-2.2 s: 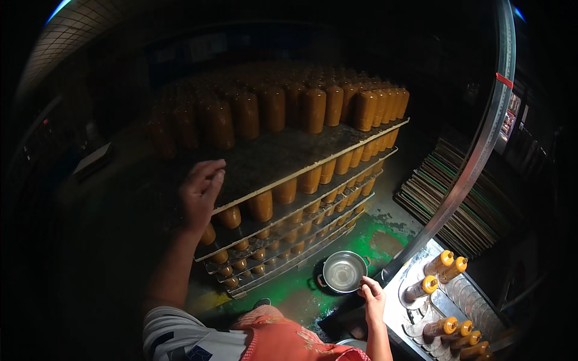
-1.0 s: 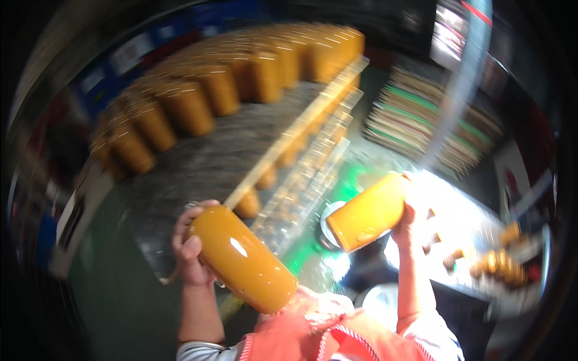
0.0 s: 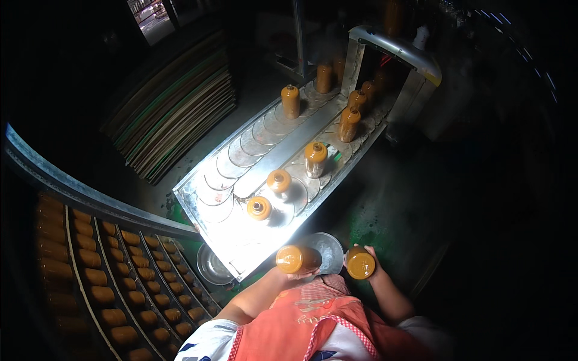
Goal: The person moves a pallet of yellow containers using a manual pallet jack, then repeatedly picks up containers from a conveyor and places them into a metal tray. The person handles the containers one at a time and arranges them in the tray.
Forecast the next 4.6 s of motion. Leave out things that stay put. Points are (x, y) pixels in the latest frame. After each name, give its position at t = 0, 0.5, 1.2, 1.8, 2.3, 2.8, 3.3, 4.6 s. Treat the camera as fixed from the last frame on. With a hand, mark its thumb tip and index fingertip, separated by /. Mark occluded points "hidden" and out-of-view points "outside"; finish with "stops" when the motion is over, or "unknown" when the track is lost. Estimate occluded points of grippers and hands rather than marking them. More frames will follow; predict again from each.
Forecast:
yellow glossy bottle: (296, 260) (213, 223) (280, 187) (286, 182) (286, 182) hidden hidden hidden
yellow glossy bottle: (359, 263) (261, 131) (227, 151) (227, 151) (227, 151) hidden hidden hidden
yellow glossy bottle: hidden hidden hidden hidden (78, 298) (85, 305) (109, 313) (281, 263)
yellow glossy bottle: (59, 317) (59, 317) (59, 317) (59, 317) (59, 317) (70, 304) (105, 330) (351, 185)
left hand: (300, 247)/(313, 254) (207, 199)/(222, 199) (287, 198)/(287, 189) (167, 293)/(161, 286) (70, 317)/(61, 313) (71, 318)/(61, 312) (86, 345)/(75, 329) (275, 234)/(284, 234)
right hand: (362, 247)/(351, 247) (253, 124)/(251, 111) (314, 185)/(310, 178) (269, 271)/(263, 266) (90, 307)/(75, 301) (63, 302)/(54, 296) (119, 301)/(104, 282) (362, 178)/(366, 169)

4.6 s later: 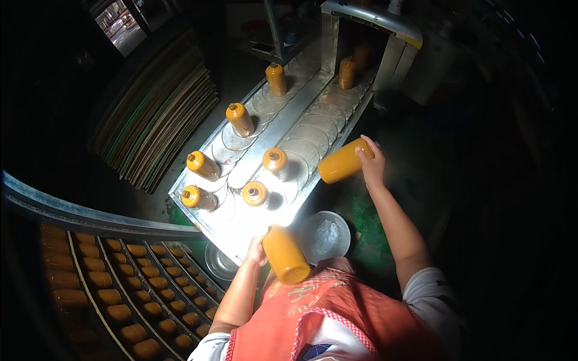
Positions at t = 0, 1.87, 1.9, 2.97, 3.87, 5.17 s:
yellow glossy bottle: hidden hidden hidden (321, 323) (338, 195) (304, 140)
yellow glossy bottle: hidden hidden hidden (340, 244) (388, 136) hidden

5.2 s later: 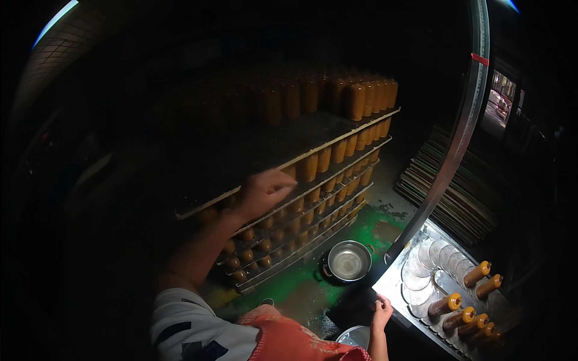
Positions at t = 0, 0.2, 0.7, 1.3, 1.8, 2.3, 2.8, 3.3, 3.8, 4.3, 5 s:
yellow glossy bottle: hidden (170, 125) (172, 126) (193, 194) (349, 333) (387, 339) (478, 315) (497, 342) (497, 342) hidden hidden
yellow glossy bottle: hidden (211, 112) (210, 115) (305, 189) (377, 360) outside (489, 328) hidden hidden hidden hidden
left hand: (288, 189)/(295, 184) (171, 123)/(170, 113) (178, 119)/(174, 108) (170, 196)/(174, 171) (363, 320)/(362, 331) (385, 339)/(381, 346) (454, 325)/(461, 322) (452, 337)/(456, 336) (403, 329)/(405, 321) (130, 110)/(124, 97) (136, 112)/(129, 100)
right hand: (377, 302)/(377, 296) (328, 221)/(325, 212) (208, 112)/(208, 98) (340, 196)/(349, 181) (389, 358)/(386, 349) outside (469, 330)/(477, 329) (464, 353)/(472, 350) (389, 352)/(390, 345) (230, 147)/(216, 116) (163, 108)/(160, 89)

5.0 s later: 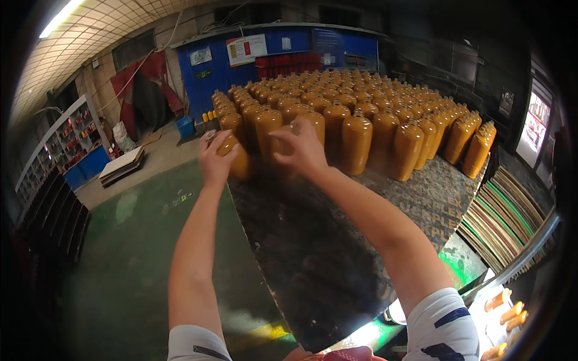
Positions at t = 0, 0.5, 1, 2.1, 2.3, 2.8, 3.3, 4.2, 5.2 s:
yellow glossy bottle: (235, 157) outside outside hidden hidden hidden hidden hidden hidden
yellow glossy bottle: (287, 153) (479, 327) hidden hidden hidden hidden hidden hidden hidden
left hand: (234, 147)/(226, 131) outside/(370, 327) outside unknown
right hand: (280, 154)/(278, 132) (488, 325)/(501, 301) unknown

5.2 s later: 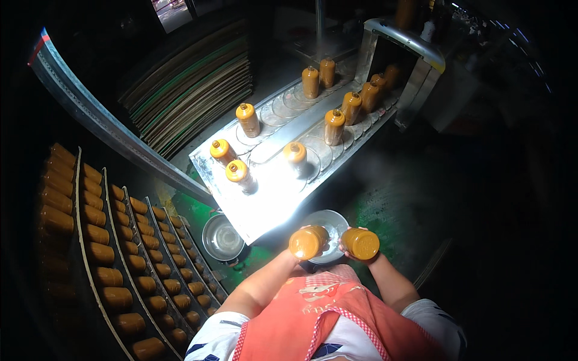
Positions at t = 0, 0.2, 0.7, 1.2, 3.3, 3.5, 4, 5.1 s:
yellow glossy bottle: (308, 242) (308, 238) (315, 144) (335, 125) hidden hidden hidden hidden
yellow glossy bottle: (360, 244) (366, 220) (345, 113) (359, 102) hidden hidden hidden hidden
yellow glossy bottle: hidden hidden hidden hidden outside (231, 335) (306, 256) (266, 95)
yellow glossy bottle: hidden hidden hidden hidden (130, 307) (261, 266) (360, 241) (330, 108)
left hand: (318, 241)/(324, 233) (310, 219)/(321, 220) (323, 153)/(323, 141) (324, 174)/(326, 165) unknown
right hand: (362, 228)/(350, 229) (386, 204)/(378, 204) (338, 114)/(341, 104) (372, 133)/(371, 126) (129, 283)/(120, 263) (271, 226)/(264, 224) (360, 219)/(349, 225) (324, 119)/(323, 109)

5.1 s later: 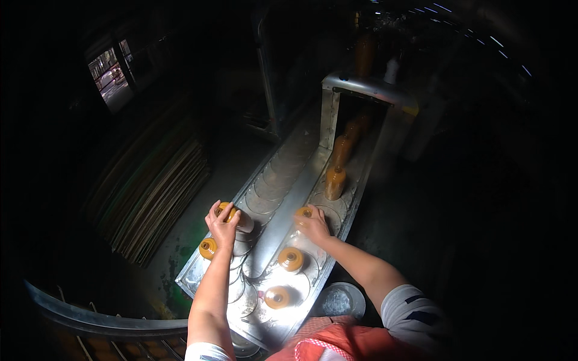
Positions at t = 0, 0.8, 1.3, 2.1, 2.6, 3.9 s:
yellow glossy bottle: (229, 216) (215, 231) (215, 231) hidden hidden hidden
yellow glossy bottle: (304, 218) (331, 175) hidden hidden hidden hidden
yellow glossy bottle: hidden hidden hidden hidden outside (383, 244)
left hand: (237, 215)/(231, 205) (237, 348)/(236, 342) unknown
right hand: (300, 227)/(296, 217) (319, 287)/(314, 284) (253, 357)/(245, 360) unknown

